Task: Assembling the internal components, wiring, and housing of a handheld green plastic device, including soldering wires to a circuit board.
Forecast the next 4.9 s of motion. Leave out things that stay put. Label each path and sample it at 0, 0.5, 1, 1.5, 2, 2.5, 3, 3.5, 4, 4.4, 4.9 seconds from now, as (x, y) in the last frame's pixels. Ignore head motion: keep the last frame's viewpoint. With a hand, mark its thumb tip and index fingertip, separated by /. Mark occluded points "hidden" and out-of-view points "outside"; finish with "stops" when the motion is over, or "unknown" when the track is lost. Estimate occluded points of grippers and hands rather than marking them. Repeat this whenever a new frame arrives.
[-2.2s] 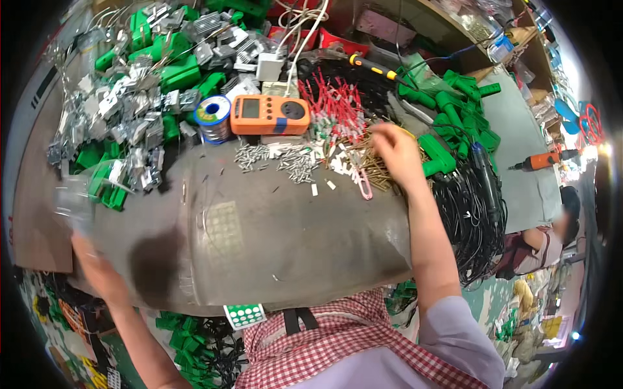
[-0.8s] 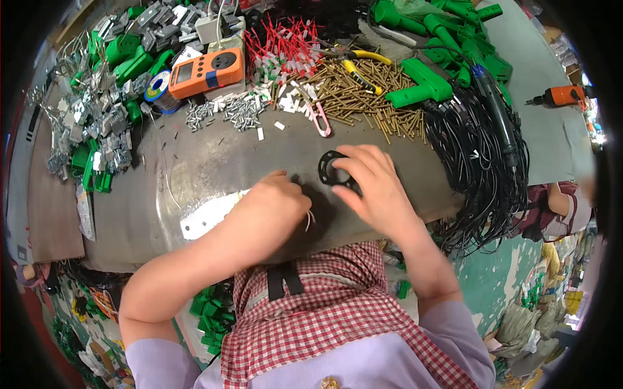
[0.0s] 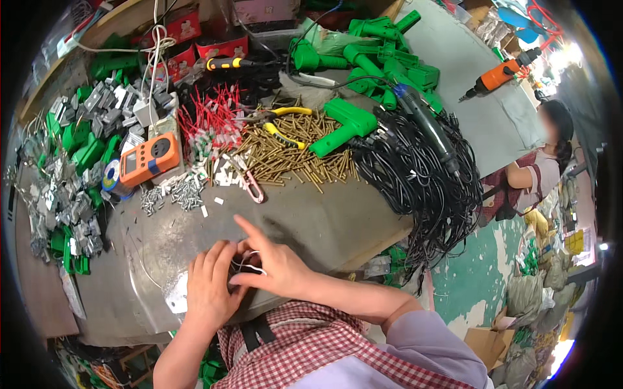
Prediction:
metal heating plate in plastic wrap: (180, 292) (192, 282) (218, 270) stops
black plastic collar: (237, 265) (250, 269) (253, 256) stops
green plastic housing half: (368, 78) (372, 55) (329, 169) (204, 252) (186, 232) (145, 224) (169, 229) (157, 246) (152, 269) (134, 279) (141, 279)
green plastic housing half: hidden (390, 58) (317, 154) (280, 190) (318, 116) stops
long brass screws: hidden hidden hidden hidden hidden (282, 170) (252, 145) (237, 194) (239, 192) (213, 216) (230, 211)
left hand: (245, 287)/(233, 250) (261, 285)/(251, 259) (272, 273)/(229, 205) (256, 301)/(206, 256) (227, 270)/(190, 234) (146, 247)/(152, 217) (176, 250)/(145, 217) (176, 262)/(142, 228) (174, 268)/(128, 242) (191, 255)/(145, 231) (205, 246)/(157, 219)
right hand: (236, 283)/(242, 216) (367, 66)/(368, 62) (391, 160)/(358, 134) (282, 257)/(270, 159) (293, 168)/(288, 164) (288, 171)/(285, 166) (247, 156)/(246, 148) (234, 206)/(228, 198) (232, 214)/(233, 198) (208, 208)/(185, 173) (235, 196)/(234, 185)

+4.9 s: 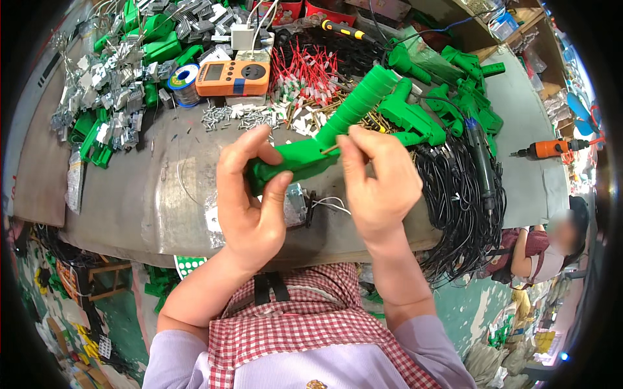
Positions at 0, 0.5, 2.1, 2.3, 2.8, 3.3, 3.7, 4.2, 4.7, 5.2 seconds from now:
metal heating plate in plastic wrap: (290, 206) (290, 206) (225, 221) (222, 220) (219, 217) (223, 210) (225, 210) (223, 214) (223, 211) (274, 222)
black plastic collar: (310, 207) hidden (293, 231) (293, 232) (290, 231) (286, 231) (290, 231) (295, 224) (299, 220) (300, 211)
green plastic housing half: (316, 148) (332, 205) (325, 219) (324, 221) (318, 221) (310, 218) (313, 220) (317, 214) (321, 207) (320, 207)
long brass screws: (331, 150) (305, 235) hidden hidden hidden hidden hidden hidden hidden hidden
dark electric screwdriver with blue cap: (481, 163) (481, 163) (499, 165) (470, 175) (427, 198) (430, 203) (432, 204) (417, 204) (423, 200) (427, 219)
left hand: (281, 175)/(257, 124) (306, 162)/(296, 99) (296, 242)/(297, 200) (295, 245)/(299, 205) (292, 246)/(295, 204) (289, 246)/(292, 204) (291, 247)/(293, 204) (300, 249)/(295, 200) (306, 246)/(294, 196) (301, 233)/(289, 203)
right hand: (339, 140)/(351, 128) (382, 210)/(353, 187) (490, 162)/(493, 152) (485, 171)/(474, 152) (461, 194)/(445, 173) (462, 204)/(442, 177) (462, 203)/(447, 180) (453, 204)/(440, 185) (461, 200)/(447, 173) (462, 218)/(448, 192)

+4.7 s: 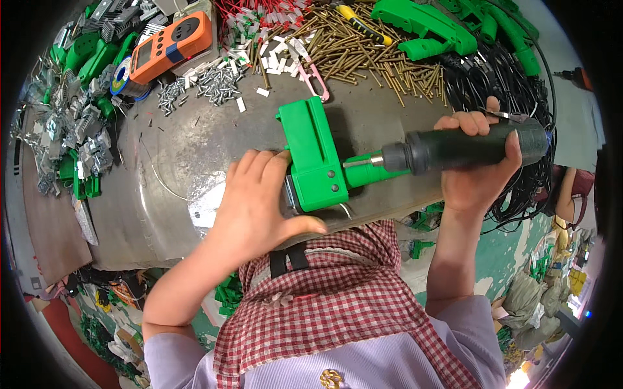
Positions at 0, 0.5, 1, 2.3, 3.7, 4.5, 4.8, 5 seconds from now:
metal heating plate in plastic wrap: (207, 202) (274, 195) (278, 193) (209, 215) (254, 196) (240, 190) stops
black plastic collar: (292, 194) (283, 182) (292, 176) hidden (306, 174) (285, 174) stops
green plastic housing half: (324, 163) (321, 164) (330, 160) (332, 154) (329, 148) (321, 172) stops
dark electric screwdriver with blue cap: (465, 148) (466, 172) (455, 175) (498, 54) stops
indicator light with red wires: hidden hidden hidden hidden hidden hidden outside (297, 9)
left hand: (315, 216)/(285, 158) (301, 207)/(283, 167) (302, 206)/(289, 159) (218, 262)/(214, 251) (247, 220)/(233, 177) (247, 211)/(229, 209) stops
right hand: (515, 141)/(491, 97) (514, 163)/(496, 125) (504, 173)/(490, 143) (259, 213)/(247, 201) (352, 134)/(352, 125) (260, 17)/(256, 8) outside (303, 20)/(313, 12)

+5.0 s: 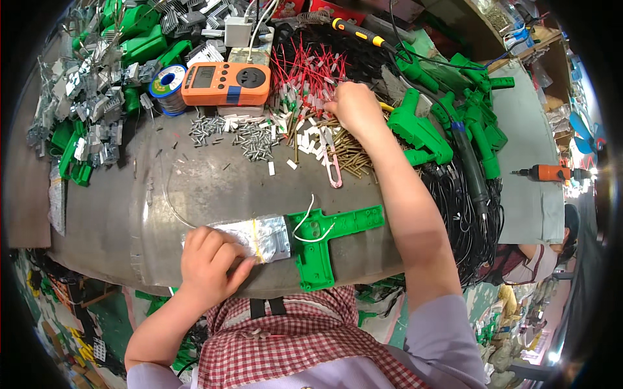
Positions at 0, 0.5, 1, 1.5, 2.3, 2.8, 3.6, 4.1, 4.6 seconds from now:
metal heating plate in plastic wrap: (248, 240) (267, 260) (267, 260) (214, 247) (210, 247) (207, 248) (200, 245) (198, 224) (217, 217)
green plastic housing half: (319, 238) (319, 241) (319, 241) (315, 242) (314, 244) (313, 249) (313, 239) (307, 259) (295, 267)
indicator light with red wires: (329, 95) (347, 182) (402, 206) (358, 212) (339, 227) (342, 228) (292, 270) (252, 301) (266, 301)
left hand: (250, 261)/(237, 255) (318, 191)/(339, 164) (231, 338)/(222, 331) (302, 237)/(295, 215) (292, 228)/(293, 222) (290, 227)/(294, 219) (299, 246)/(291, 205) (293, 273)/(284, 232) (266, 263)/(273, 235)
right hand: (331, 107)/(339, 102) (360, 188)/(362, 183) (382, 234)/(382, 228) (334, 228)/(333, 220) (345, 223)/(338, 218) (322, 222)/(326, 212) (355, 213)/(359, 191) (331, 298)/(328, 283) (328, 310)/(323, 288)

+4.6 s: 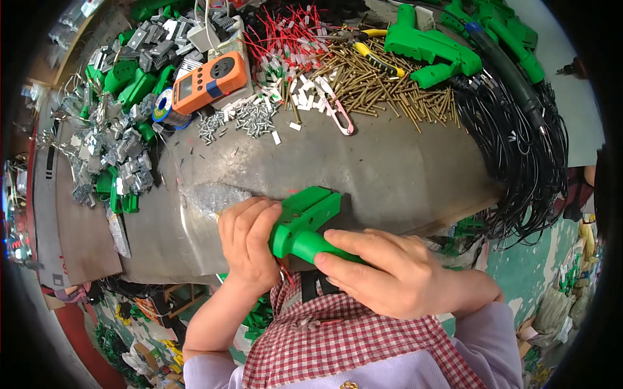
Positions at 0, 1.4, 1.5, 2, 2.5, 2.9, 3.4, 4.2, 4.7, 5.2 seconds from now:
metal heating plate in plastic wrap: (219, 199) (269, 220) stops
green plastic housing half: (307, 231) (332, 215) stops
indicator light with red wires: (285, 272) (329, 179) (323, 187) (343, 160) (307, 166) (307, 168) (347, 189) (294, 182) stops
left hand: (285, 232)/(277, 202) (299, 169)/(299, 159) (300, 169)/(299, 157) (314, 223)/(317, 211) (301, 166)/(306, 160) (300, 164)/(302, 158) (301, 166)/(297, 172) (268, 190)/(280, 176) (271, 180)/(273, 169) (281, 188)/(275, 181)
right hand: (349, 277)/(328, 251) (342, 187)/(345, 180) (340, 192)/(341, 180) (333, 177)/(333, 172) (314, 176)/(321, 173) (312, 178)/(323, 176) (308, 181)/(315, 172) (299, 187)/(302, 188) (294, 188)/(298, 182) (294, 186)/(298, 181)

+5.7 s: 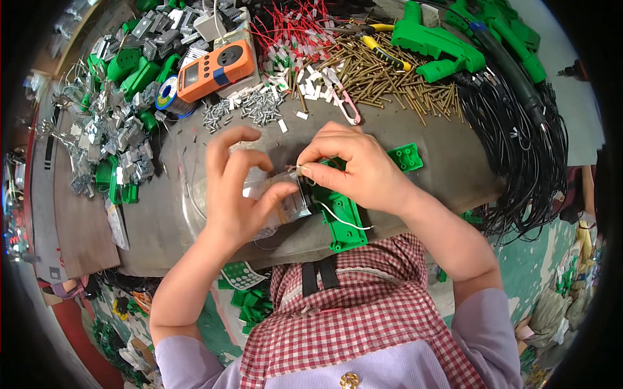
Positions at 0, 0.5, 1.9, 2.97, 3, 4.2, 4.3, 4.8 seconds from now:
indicator light with red wires: (297, 170) (298, 168) (289, 167) hidden hidden (353, 206) (353, 206) (337, 193)
black bundled power cord: hidden hidden hidden hidden hidden (571, 114) (559, 96) (458, 92)
left hand: (290, 183)/(271, 176) (273, 170)/(274, 173) (265, 170)/(265, 165) (270, 179)/(274, 171) (269, 178)/(272, 172) (451, 306)/(473, 237) (411, 280)/(441, 242) (342, 158)/(330, 151)
right hand: (306, 173)/(307, 165) (306, 175)/(312, 170) (302, 177)/(305, 170) (306, 187)/(311, 173) (299, 189)/(305, 176) (574, 89)/(550, 69) (559, 88)/(547, 70) (368, 168)/(367, 156)

